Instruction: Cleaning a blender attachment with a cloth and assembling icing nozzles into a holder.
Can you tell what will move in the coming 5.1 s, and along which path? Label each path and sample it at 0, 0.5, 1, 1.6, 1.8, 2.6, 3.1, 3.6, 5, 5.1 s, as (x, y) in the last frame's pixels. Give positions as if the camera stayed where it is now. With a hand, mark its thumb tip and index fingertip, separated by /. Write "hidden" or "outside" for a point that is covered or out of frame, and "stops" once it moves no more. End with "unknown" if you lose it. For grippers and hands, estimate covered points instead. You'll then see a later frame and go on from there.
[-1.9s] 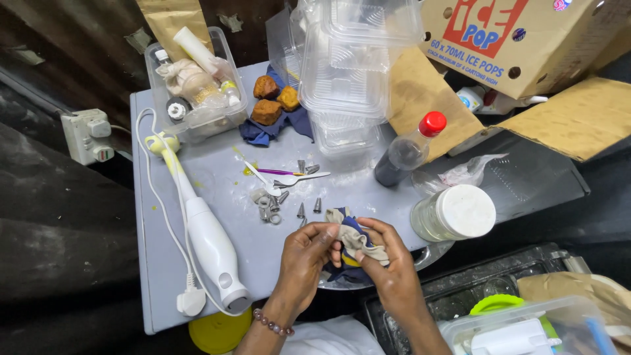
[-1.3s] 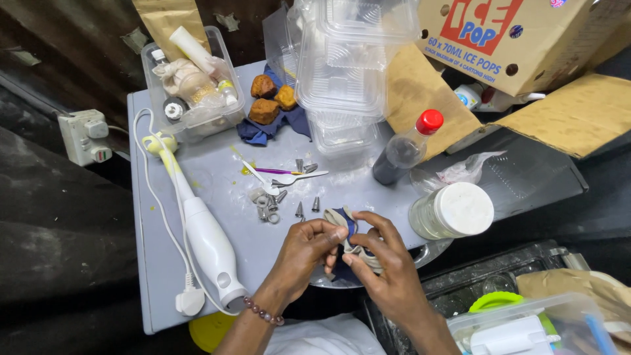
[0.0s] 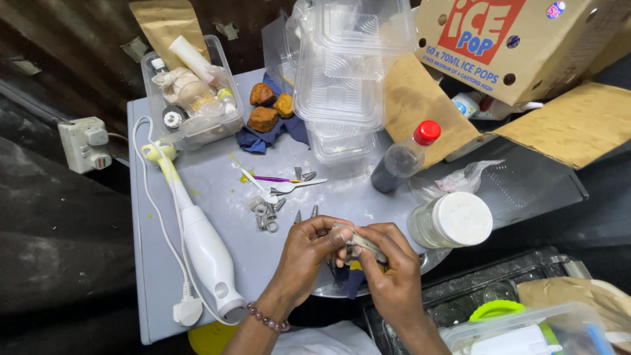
navy, yellow and beige cloth: (355, 266) (357, 291) (343, 279) (340, 285) (334, 284) (343, 280) (333, 284) (334, 298) (330, 286) (331, 281)
translucent plastic icing nozzle: (345, 235) (348, 236) (336, 232) (334, 226) (334, 228) (325, 233) (330, 237) (329, 241) (317, 236) (317, 231)
left hand: (351, 233)/(353, 231) (357, 243)/(361, 229) (342, 233)/(351, 228) (342, 228)/(339, 218) (342, 230)/(338, 219) (335, 236)/(334, 219) (334, 244)/(330, 227) (329, 246)/(339, 230) (323, 246)/(334, 226) (325, 239)/(325, 226)
right hand: (359, 248)/(354, 230) (364, 238)/(367, 237) (351, 246)/(347, 238) (342, 251)/(349, 233) (345, 249)/(347, 235) (334, 258)/(343, 241) (336, 261)/(341, 252) (339, 260)/(334, 246) (332, 256)/(336, 243) (329, 253)/(330, 241)

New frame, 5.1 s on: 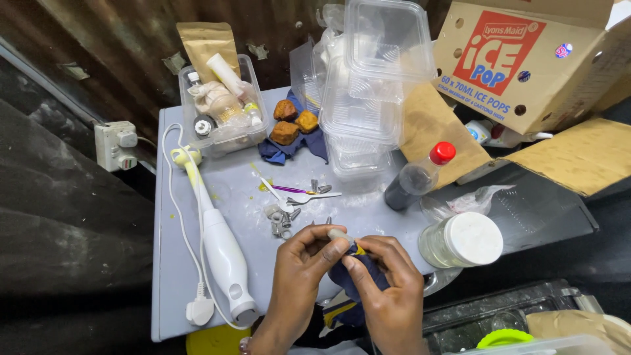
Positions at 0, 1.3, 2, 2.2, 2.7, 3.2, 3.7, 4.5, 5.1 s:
navy, yellow and beige cloth: (350, 283) (337, 296) (347, 292) (361, 269) (402, 280) (404, 289) (398, 279) (401, 273) (387, 267)
translucent plastic icing nozzle: (338, 236) (328, 242) (322, 231) (366, 278) (423, 288) hidden hidden hidden hidden
left hand: (346, 243)/(345, 231) (333, 252)/(343, 242) (319, 232)/(340, 234) (370, 280)/(380, 273) (414, 301)/(431, 273) (424, 289)/(438, 269) (360, 262)/(356, 233) (314, 226)/(313, 209) (311, 222)/(310, 213)
right hand: (349, 257)/(350, 246) (343, 258)/(340, 253) (368, 263)/(360, 259) (378, 253)/(376, 255) (433, 289)/(421, 266) outside (402, 292)/(397, 280) (402, 272)/(403, 255) (398, 257)/(390, 250)

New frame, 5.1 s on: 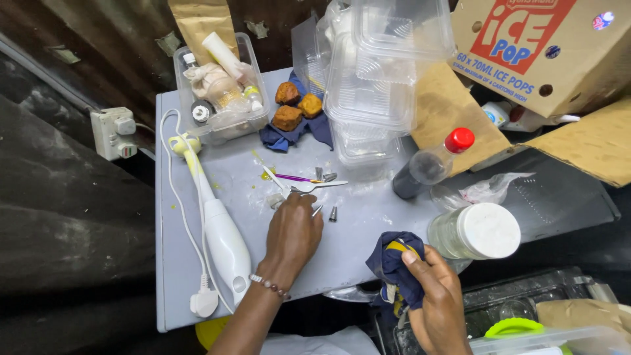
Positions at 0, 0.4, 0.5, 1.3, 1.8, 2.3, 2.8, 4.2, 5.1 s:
navy, yellow and beige cloth: (396, 264) (369, 249) (367, 247) (372, 247) (371, 248) (363, 235) (360, 264) (345, 238) (358, 250)
small metal icing nozzle: (317, 210) hidden hidden hidden (357, 231) (350, 232) (343, 232) hidden (333, 236)
left hand: (316, 216)/(315, 206) (358, 234)/(363, 231) (358, 236)/(363, 234) (356, 245)/(368, 230) (354, 240)/(355, 235) (348, 238)/(350, 241) (337, 232)/(342, 234) (333, 231)/(337, 239) (325, 225)/(327, 237)
right hand: (408, 255)/(400, 247) (372, 232)/(368, 224) (372, 228)/(365, 227) (369, 229)/(365, 231) (369, 228)/(369, 232) (358, 238)/(356, 231) (348, 243)/(346, 261) (342, 244)/(340, 228) (354, 240)/(349, 223)

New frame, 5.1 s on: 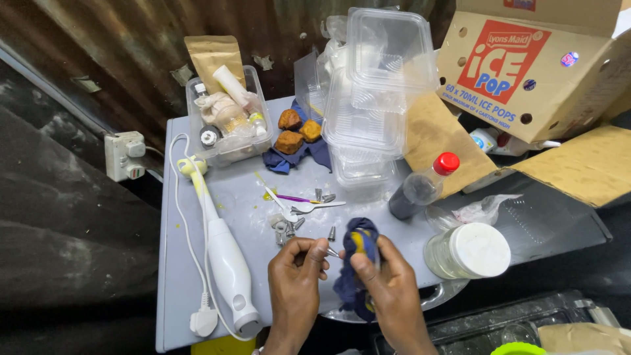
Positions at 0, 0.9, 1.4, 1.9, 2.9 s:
navy, yellow and beige cloth: (357, 266) (386, 302) (369, 311) (413, 298) (359, 248)
small metal icing nozzle: (333, 252) (374, 247) (467, 309) outside hidden
left hand: (325, 242)/(328, 255) (375, 249)/(375, 250) outside outside (309, 326)/(329, 321)
right hand: (352, 257)/(348, 241) (389, 276)/(386, 275) outside (411, 339)/(408, 330) (368, 240)/(378, 212)

